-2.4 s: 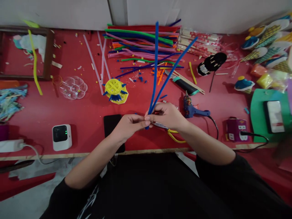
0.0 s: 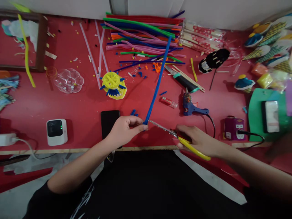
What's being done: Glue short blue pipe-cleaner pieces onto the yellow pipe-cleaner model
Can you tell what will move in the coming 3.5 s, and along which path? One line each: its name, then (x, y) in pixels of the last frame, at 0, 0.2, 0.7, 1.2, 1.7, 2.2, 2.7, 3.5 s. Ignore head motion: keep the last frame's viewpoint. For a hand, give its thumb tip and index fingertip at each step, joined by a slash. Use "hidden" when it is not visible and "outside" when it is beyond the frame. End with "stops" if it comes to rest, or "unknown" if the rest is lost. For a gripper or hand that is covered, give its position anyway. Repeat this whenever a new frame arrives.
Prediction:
long blue pipe cleaners: (158, 84) (160, 78) (167, 83) (162, 89) (148, 92) stops
yellow-handled scissors: (179, 139) (179, 138) (178, 136) (177, 138) (174, 137) (164, 128) (160, 128) (160, 128)
short blue pipe-cleaner piece: hidden hidden hidden hidden (144, 127) (131, 109) (136, 112) (136, 122)
left hand: (148, 127)/(146, 130) (149, 128)/(147, 131) (148, 130)/(147, 133) (149, 130)/(147, 132) (145, 129)/(145, 132) (132, 111)/(133, 109) (133, 115)/(134, 113) (136, 129)/(131, 120)
right hand: (172, 145)/(183, 140) (171, 143)/(181, 136) (174, 139)/(181, 134) (169, 141)/(178, 138) (166, 139)/(173, 140) (170, 133)/(171, 126) (156, 121)/(154, 116) (134, 127)/(135, 125)

